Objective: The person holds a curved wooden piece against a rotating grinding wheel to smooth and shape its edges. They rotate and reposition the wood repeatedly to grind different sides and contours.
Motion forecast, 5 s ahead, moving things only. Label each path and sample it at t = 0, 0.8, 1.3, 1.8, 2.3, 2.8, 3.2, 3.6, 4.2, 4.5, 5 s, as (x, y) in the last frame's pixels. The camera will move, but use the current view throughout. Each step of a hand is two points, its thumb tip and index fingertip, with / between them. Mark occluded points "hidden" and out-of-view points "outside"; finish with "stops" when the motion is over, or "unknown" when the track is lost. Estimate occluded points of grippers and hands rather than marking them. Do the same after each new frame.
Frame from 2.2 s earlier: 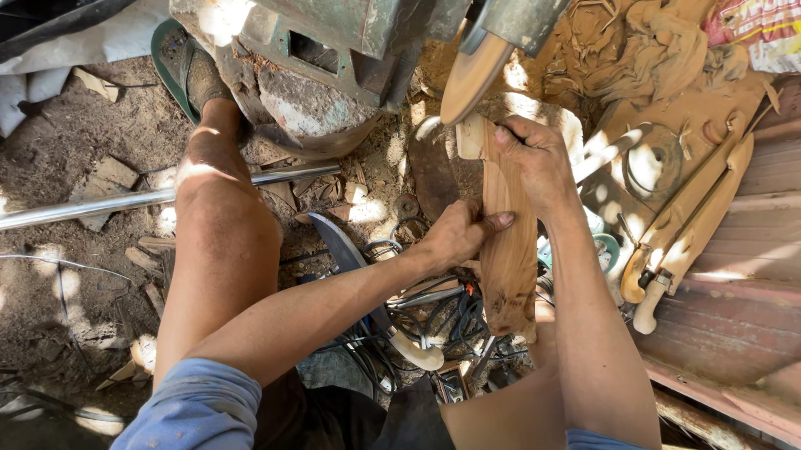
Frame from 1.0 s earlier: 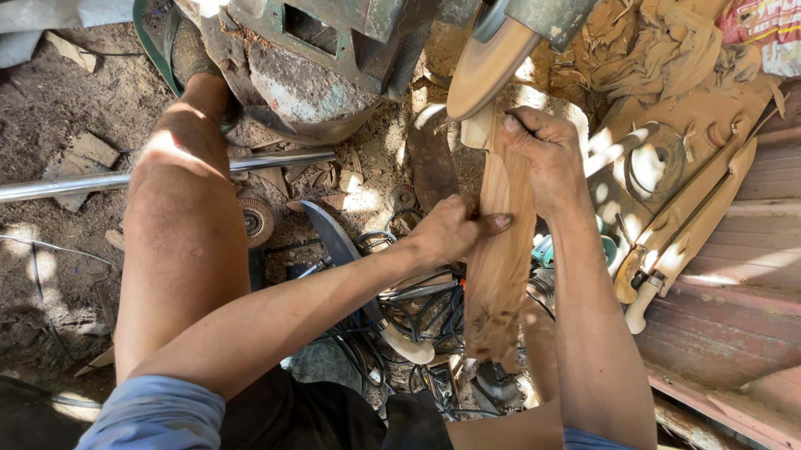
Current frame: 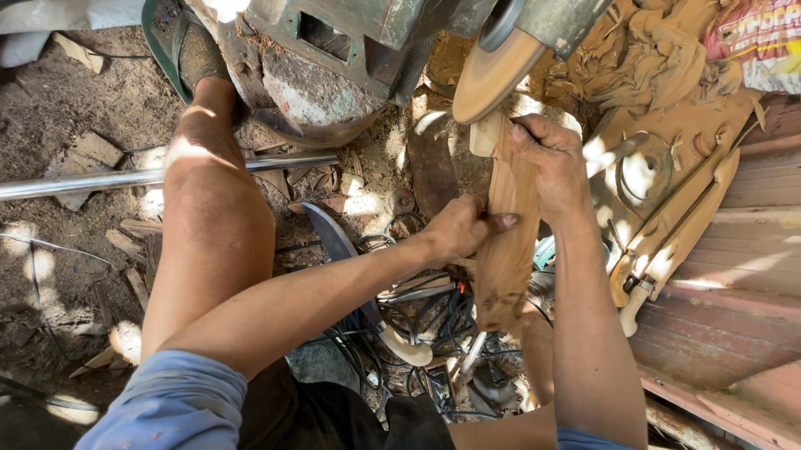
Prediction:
curved wooden knife sheath: (509, 225) (513, 238) (469, 246) (444, 230) (430, 217) (420, 211) (420, 212) (426, 220) (456, 233) (428, 221) (425, 219)
left hand: (515, 220)/(502, 216) (521, 227)/(505, 222) (489, 228)/(466, 224) (478, 191)/(464, 196) (467, 183)/(441, 185) (456, 179)/(435, 180) (456, 179)/(435, 182) (459, 182)/(437, 192) (467, 206)/(453, 208) (456, 189)/(435, 198) (455, 184)/(425, 195)
right hand: (514, 131)/(504, 133) (512, 129)/(503, 133) (519, 126)/(509, 146) (543, 124)/(525, 118) (526, 133)/(515, 126) (516, 136)/(508, 122) (514, 135)/(504, 122) (516, 131)/(506, 124) (517, 144)/(507, 137) (518, 145)/(509, 137) (507, 136)/(502, 134)

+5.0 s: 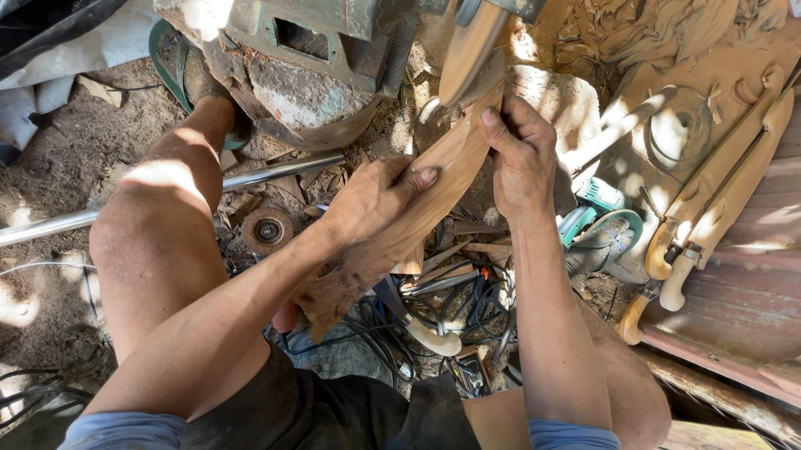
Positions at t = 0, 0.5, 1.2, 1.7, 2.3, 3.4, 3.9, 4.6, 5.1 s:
curved wooden knife sheath: (413, 212) (436, 220) (472, 228) (407, 189) (508, 221) (480, 226) (442, 225) (397, 189) (294, 113)
left hand: (437, 173)/(414, 187) (444, 188)/(427, 187) (484, 215)/(468, 207) (439, 194)/(423, 179) (511, 213)/(501, 202) (489, 211)/(474, 199) (460, 204)/(447, 180) (429, 163)/(421, 156) (399, 122)/(365, 121)
right hand: (485, 117)/(481, 116) (484, 119)/(477, 108) (513, 137)/(508, 139) (524, 172)/(519, 151) (495, 121)/(495, 137) (489, 103)/(487, 123) (499, 98)/(486, 111) (512, 108)/(499, 99) (473, 143)/(479, 117)

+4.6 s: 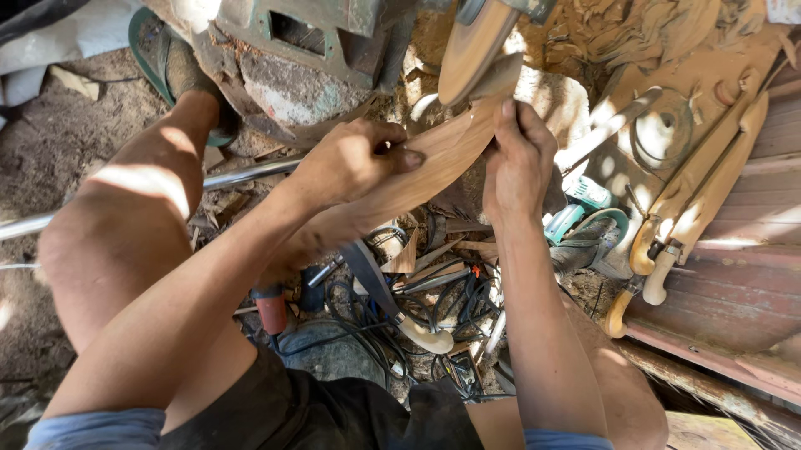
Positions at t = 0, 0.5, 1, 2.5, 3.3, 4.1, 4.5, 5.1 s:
curved wooden knife sheath: (388, 188) (284, 108) (282, 94) (273, 98) (264, 90) (268, 112) (366, 190) (416, 232)
left hand: (420, 162)/(411, 154) (391, 120)/(357, 119) (388, 103)/(360, 93) (381, 95)/(354, 91) (380, 94)/(353, 87) (372, 133)/(348, 118) (373, 196)/(384, 171) (430, 253)/(417, 220)
right hand: (503, 109)/(489, 100) (464, 143)/(470, 117) (460, 135)/(469, 109) (454, 134)/(462, 110) (454, 136)/(460, 115) (452, 161)/(460, 137) (499, 202)/(516, 189) (514, 181)/(520, 157)

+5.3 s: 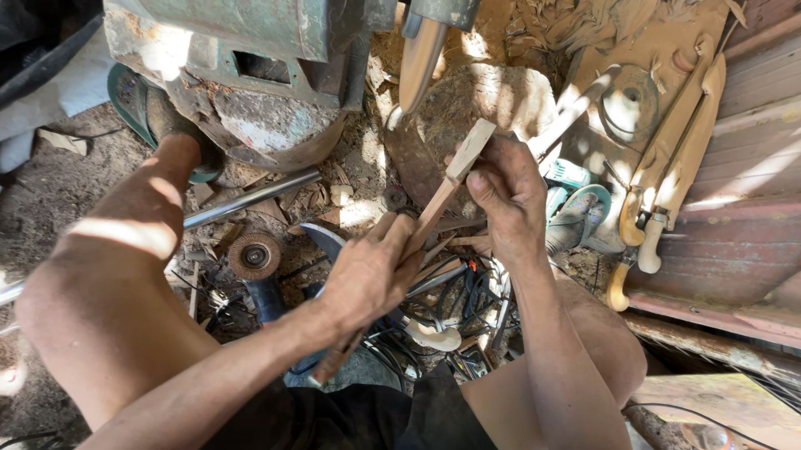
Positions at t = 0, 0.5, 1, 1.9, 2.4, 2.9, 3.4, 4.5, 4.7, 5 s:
curved wooden knife sheath: (411, 244) (420, 247) (410, 229) (425, 227) (424, 218) (420, 215) (417, 227) (427, 217) stops
left hand: (413, 253)/(410, 239) (422, 243)/(422, 223) (426, 261)/(405, 187) (430, 262)/(412, 189) (431, 255)/(402, 186) (429, 247)/(399, 184) (434, 240)/(402, 175) (440, 259)/(417, 188) (438, 256)/(414, 189) (434, 250)/(410, 185)
right hand: (472, 180)/(478, 146) (457, 178)/(472, 143) (454, 168)/(458, 152) (463, 176)/(465, 134) (445, 170)/(447, 130) (438, 151)/(441, 113) (444, 131)/(445, 99) (453, 164)/(449, 125) (448, 156)/(445, 120) (443, 145)/(443, 110)

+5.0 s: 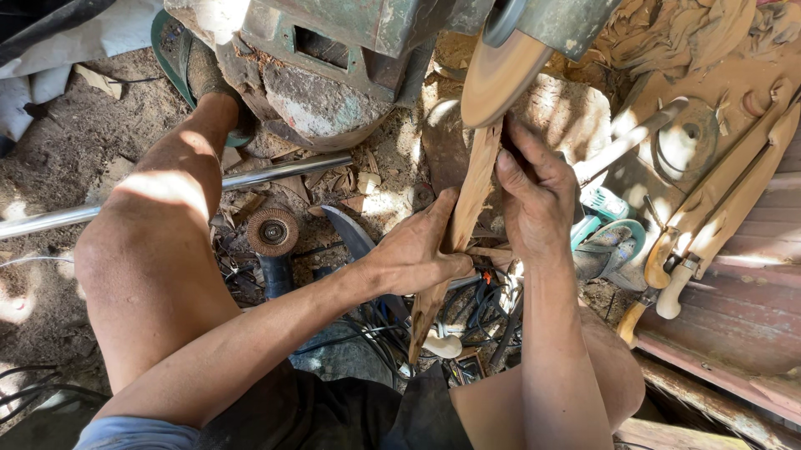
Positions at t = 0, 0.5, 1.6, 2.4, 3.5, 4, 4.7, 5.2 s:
curved wooden knife sheath: (459, 231) (454, 235) (511, 213) (520, 203) (432, 229) (422, 202) stops
left hand: (467, 268)/(450, 192) (474, 243)/(445, 170) (456, 246)/(526, 251) (479, 289)/(478, 253) (431, 271)/(433, 204) (431, 241)/(428, 173) (442, 239)/(432, 162) (440, 238)/(432, 163)
right hand: (503, 162)/(508, 122) (505, 127)/(502, 100) (560, 195)/(510, 175) (571, 181)/(522, 161) (556, 206)/(537, 174) (523, 174)/(531, 124) (518, 150)/(528, 105) (512, 150)/(523, 104)

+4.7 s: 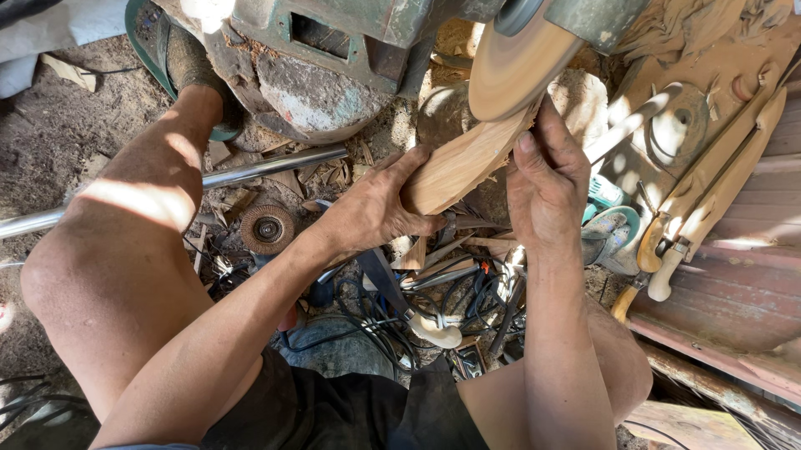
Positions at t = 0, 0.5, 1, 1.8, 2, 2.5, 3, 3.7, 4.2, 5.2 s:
curved wooden knife sheath: (425, 190) (423, 191) (420, 200) (425, 232) (427, 232) (466, 260) (472, 256) (493, 267) (485, 263) (465, 243)
left hand: (443, 233)/(431, 153) (442, 232)/(431, 153) (434, 243)/(427, 170) (435, 274)/(431, 199) (432, 271)/(432, 199) (453, 279)/(450, 265) (460, 282)/(465, 265) (467, 278)/(465, 270) (448, 266)/(454, 263) (463, 206)/(488, 242)
right hand: (524, 141)/(535, 92) (518, 140)/(530, 91) (507, 156)/(521, 109) (547, 220)/(553, 181) (551, 221)/(559, 187) (572, 218)/(570, 180) (574, 219)/(567, 185) (591, 205)/(585, 182) (612, 212)/(584, 185) (512, 204)/(489, 187)

